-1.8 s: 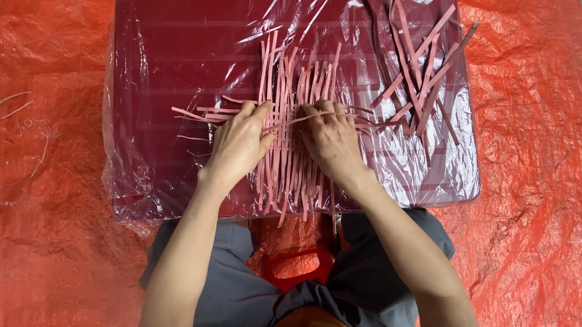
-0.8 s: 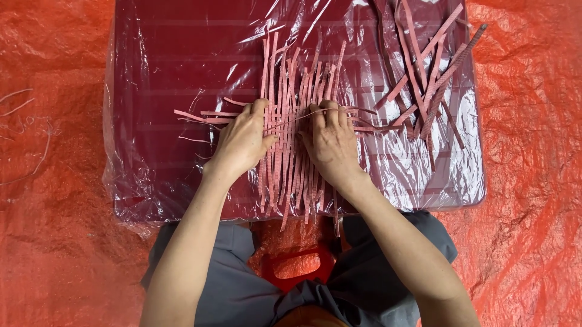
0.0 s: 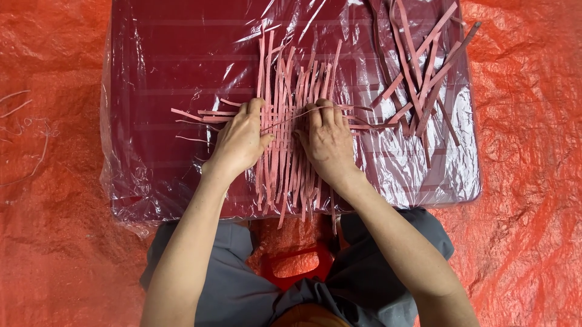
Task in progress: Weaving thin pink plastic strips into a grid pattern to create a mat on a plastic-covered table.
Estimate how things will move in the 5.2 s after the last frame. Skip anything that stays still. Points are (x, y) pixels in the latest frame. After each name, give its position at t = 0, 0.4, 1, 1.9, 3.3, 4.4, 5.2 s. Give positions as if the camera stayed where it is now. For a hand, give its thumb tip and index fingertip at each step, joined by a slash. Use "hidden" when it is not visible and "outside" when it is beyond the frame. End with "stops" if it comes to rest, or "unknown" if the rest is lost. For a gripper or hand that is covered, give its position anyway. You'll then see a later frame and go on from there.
long pink plastic strip: (314, 109) (313, 109) (312, 106) (311, 105) (311, 101) stops
left hand: (267, 137)/(263, 106) (266, 137)/(262, 107) (263, 141)/(260, 104) (260, 140)/(260, 105) (258, 138)/(259, 105) (251, 155)/(258, 106) (247, 152)/(257, 104)
right hand: (300, 132)/(312, 108) (303, 131)/(312, 109) (308, 148)/(309, 111) (306, 144)/(308, 111) (308, 144)/(307, 112) (307, 158)/(309, 111) (317, 141)/(308, 112)

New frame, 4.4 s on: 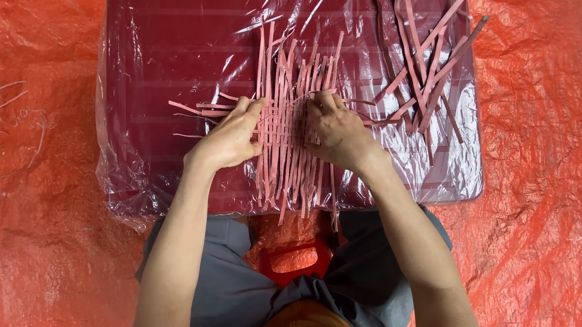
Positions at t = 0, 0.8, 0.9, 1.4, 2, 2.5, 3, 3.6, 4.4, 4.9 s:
left hand: (250, 151)/(258, 100) (246, 148)/(258, 99) (246, 147)/(257, 98) (247, 146)/(258, 98) (246, 145)/(257, 99) (269, 147)/(260, 101) stops
right hand: (308, 155)/(310, 106) (318, 137)/(310, 107) (316, 143)/(310, 109) (322, 155)/(312, 113) (321, 150)/(310, 110) (307, 150)/(314, 115) stops

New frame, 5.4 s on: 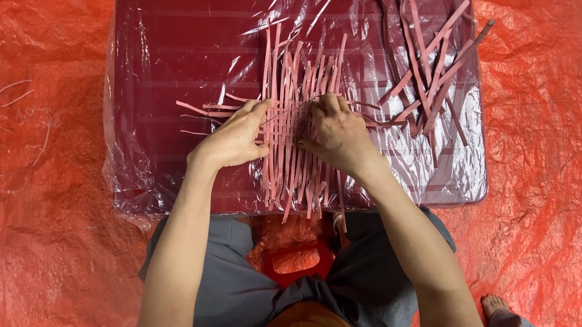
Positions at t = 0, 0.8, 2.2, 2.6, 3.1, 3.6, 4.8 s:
long pink plastic strip: (318, 102) (319, 102) (320, 102) (321, 108) (340, 116) (339, 113) (337, 110)
left hand: (263, 149)/(266, 100) (257, 145)/(266, 100) (256, 143)/(267, 102) (269, 140)/(277, 103) (301, 151)/(310, 126) stops
right hand: (303, 145)/(315, 111) (301, 143)/(317, 112) (292, 143)/(313, 114) (324, 122)/(320, 111) (335, 154)/(333, 130) (336, 158)/(334, 132) (336, 150)/(336, 130)

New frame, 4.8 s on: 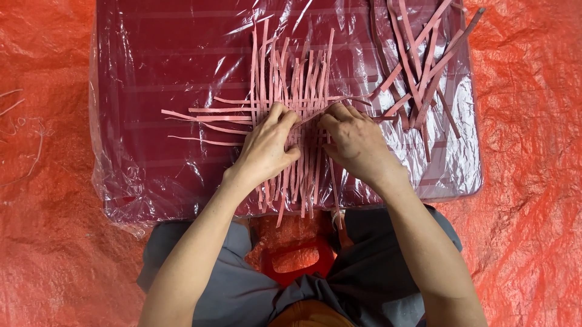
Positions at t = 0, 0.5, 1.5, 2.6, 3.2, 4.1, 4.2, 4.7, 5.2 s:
long pink plastic strip: (326, 108) (326, 111) (327, 109) (327, 118) (338, 99) (291, 87) (283, 82) (198, 123) (272, 229)
left hand: (289, 151)/(295, 127) (287, 148)/(300, 116) (289, 154)/(301, 122) (291, 144)/(300, 109) (248, 151)/(262, 145) (180, 92)/(188, 78) (166, 85)/(176, 73) (166, 99)/(170, 91) (295, 166)/(300, 159)
right hand: (326, 149)/(325, 129) (336, 147)/(326, 130) (338, 154)/(342, 146) (331, 127)/(331, 120) (347, 86)/(327, 99) (390, 78)/(367, 76) (391, 75)/(369, 74) (433, 66)/(414, 68) (303, 145)/(295, 138)

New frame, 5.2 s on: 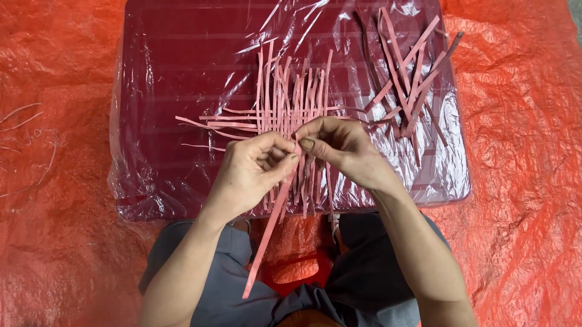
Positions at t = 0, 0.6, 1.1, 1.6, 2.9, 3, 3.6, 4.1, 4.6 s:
long pink plastic strip: (275, 216) (273, 248) (273, 253) (274, 248) (279, 232) (280, 238) (271, 250) (268, 251) (271, 223)
left hand: (295, 160)/(300, 154) (280, 183)/(281, 175) (283, 190)/(284, 183) (283, 184)/(286, 179) (275, 175)/(279, 177) (278, 175)/(282, 176) (275, 173)/(279, 174) (271, 172)/(278, 172) (277, 172)/(283, 174)
right hand: (303, 142)/(296, 137) (290, 180)/(290, 177) (284, 182)/(283, 182) (286, 177)/(283, 176) (286, 173)/(286, 169) (285, 173)/(285, 171) (281, 172)/(281, 170) (288, 176)/(285, 176) (292, 156)/(293, 152)

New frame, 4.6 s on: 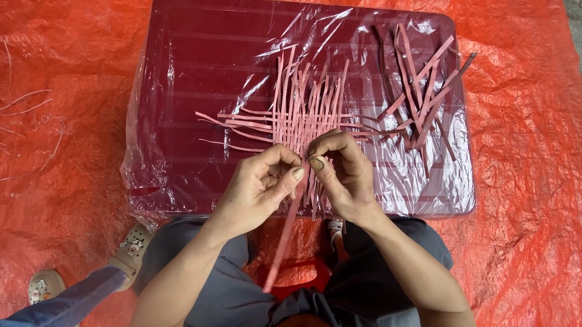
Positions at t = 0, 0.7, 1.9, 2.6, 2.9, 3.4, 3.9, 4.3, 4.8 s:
long pink plastic strip: (289, 223) (273, 168) (275, 77) (345, 156) (294, 148) (317, 119) (310, 94) (302, 97) (308, 121)
thin pink strip offcut: hidden (300, 175) hidden (373, 75) stops
left hand: (298, 173)/(303, 175) (254, 134)/(259, 133) outside (343, 161)/(343, 103) (281, 168)/(299, 139) (301, 125)/(311, 121) (276, 103)/(278, 96) (272, 125)/(268, 128) (283, 117)/(293, 128)
right hand: (315, 158)/(316, 155) (291, 212)/(301, 222) (519, 113)/(515, 112) (390, 46)/(389, 36) (352, 26)/(342, 23) (338, 117)/(330, 110) (315, 157)/(320, 129) (318, 165)/(318, 140) (320, 149)/(316, 137)

